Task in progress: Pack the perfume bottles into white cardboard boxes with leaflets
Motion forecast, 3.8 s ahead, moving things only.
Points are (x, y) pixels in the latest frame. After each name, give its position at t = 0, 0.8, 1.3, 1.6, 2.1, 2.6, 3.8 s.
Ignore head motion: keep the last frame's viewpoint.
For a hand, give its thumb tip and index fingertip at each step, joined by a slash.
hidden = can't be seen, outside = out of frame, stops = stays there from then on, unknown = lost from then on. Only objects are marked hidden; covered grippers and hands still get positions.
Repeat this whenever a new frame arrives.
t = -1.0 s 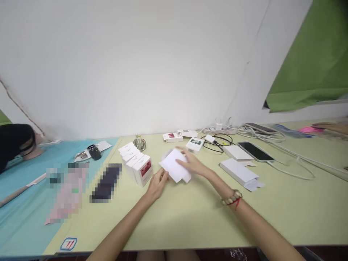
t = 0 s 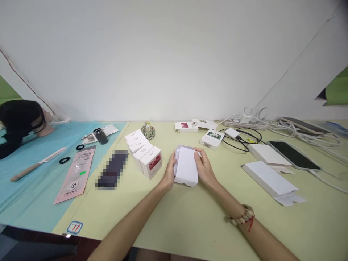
plain white inner box: (186, 166) (185, 172) (185, 177) (183, 175) (177, 169) (181, 158) (183, 167)
left hand: (177, 158)/(177, 149) (181, 161)/(177, 151) (181, 161)/(181, 156) (178, 159)/(178, 156) (173, 156)/(181, 158) unknown
right hand: (196, 154)/(191, 152) (191, 158)/(187, 156) (189, 161)/(183, 158) (190, 162)/(184, 153) (184, 175)/(180, 161) (181, 169)/(183, 157) (190, 165)/(180, 156)

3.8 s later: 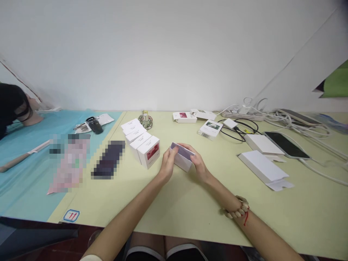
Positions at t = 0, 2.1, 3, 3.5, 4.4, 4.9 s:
plain white inner box: (182, 157) hidden (189, 159) (189, 166) (189, 156) (192, 152)
perfume box with white flower print: (210, 129) (187, 148) (180, 143) stops
right hand: (190, 154)/(179, 146) (195, 147)/(186, 140) (186, 163)/(186, 140) (183, 169)/(183, 149) (203, 144)/(195, 148) (210, 138)/(200, 142)

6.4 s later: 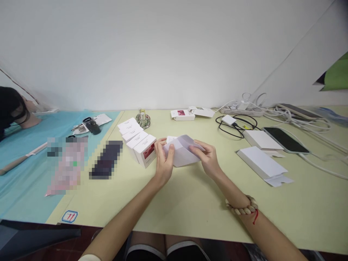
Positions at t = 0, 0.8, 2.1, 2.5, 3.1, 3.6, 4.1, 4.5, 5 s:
plain white inner box: (183, 151) (187, 158) (208, 142) (208, 142) (217, 136) (210, 125) (206, 126) (199, 130) (195, 134)
perfume box with white flower print: (170, 139) (170, 139) (182, 148) (184, 153) (186, 157) (177, 151) (187, 161) (187, 164) (188, 172)
left hand: (171, 146)/(170, 145) (177, 145)/(183, 142) (186, 165)/(184, 150) (191, 170)/(186, 149) (188, 168)/(184, 149) (170, 142)/(178, 141) (185, 152)/(179, 144) (184, 151)/(179, 143) (192, 160)/(183, 149)
right hand: (190, 147)/(185, 146) (181, 174)/(181, 135) (212, 134)/(209, 128) (218, 132)/(215, 131) (227, 131)/(219, 130) (219, 128)/(217, 128) (213, 131)/(216, 123) (209, 134)/(218, 120) (207, 134)/(211, 124)

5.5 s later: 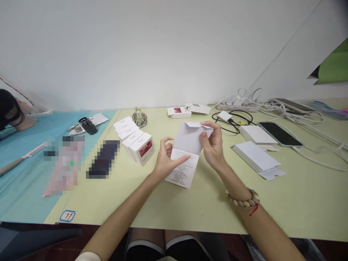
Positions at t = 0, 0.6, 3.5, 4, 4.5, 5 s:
plain white inner box: (191, 137) (181, 144) hidden hidden hidden hidden
perfume box with white flower print: (182, 167) (180, 157) (162, 174) (173, 165) (179, 169) (182, 173)
round glass perfume bottle: (140, 118) (140, 118) (154, 123) (186, 135) (195, 141) (187, 145)
left hand: (189, 158)/(174, 142) (182, 158)/(169, 142) (166, 143)/(178, 158) (159, 146)/(162, 149) (179, 151)/(175, 151) (188, 158)/(176, 152)
right hand: (203, 132)/(201, 124) (191, 140)/(188, 139) (151, 125)/(155, 120) (183, 135)/(188, 130) (200, 135)/(204, 128) (193, 144)/(200, 129)

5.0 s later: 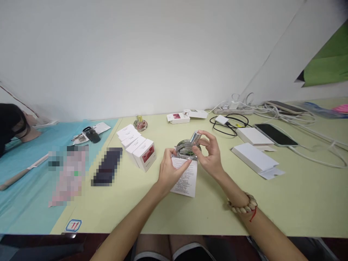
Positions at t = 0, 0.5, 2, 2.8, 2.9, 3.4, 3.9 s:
perfume box with white flower print: (184, 176) (181, 165) (179, 160) (180, 159) (179, 159) (181, 158) (183, 159)
round glass perfume bottle: (186, 149) (182, 154) (179, 152) hidden hidden hidden hidden
left hand: (188, 161)/(177, 156) (183, 163)/(172, 157) (179, 158)/(170, 146) (178, 156)/(177, 150) (177, 156)/(177, 150) (179, 157)/(179, 152) (181, 158)/(180, 154)
right hand: (193, 147)/(198, 133) (184, 156)/(185, 144) (193, 153)/(187, 146) (190, 148)/(181, 144) (189, 148)/(181, 144) (187, 153)/(177, 146) (188, 155)/(176, 148)

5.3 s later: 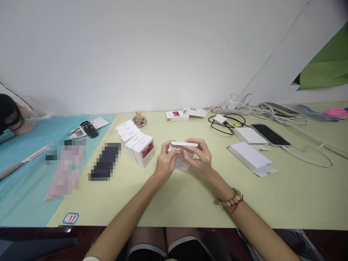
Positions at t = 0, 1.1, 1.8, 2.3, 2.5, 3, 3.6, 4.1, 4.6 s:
left hand: (178, 154)/(182, 154) (183, 157)/(180, 154) (183, 156)/(178, 154) (182, 156)/(178, 155) (183, 157)/(178, 155) (183, 157)/(177, 155) (179, 155)/(178, 150) (194, 169)/(181, 148) (191, 168)/(189, 155)
right hand: (184, 152)/(182, 148) (188, 153)/(180, 148) (188, 147)/(183, 147) (188, 149)/(182, 148) (188, 149)/(182, 148) (189, 151)/(182, 149) (184, 155)/(178, 149) (192, 151)/(181, 148) (176, 157)/(171, 153)

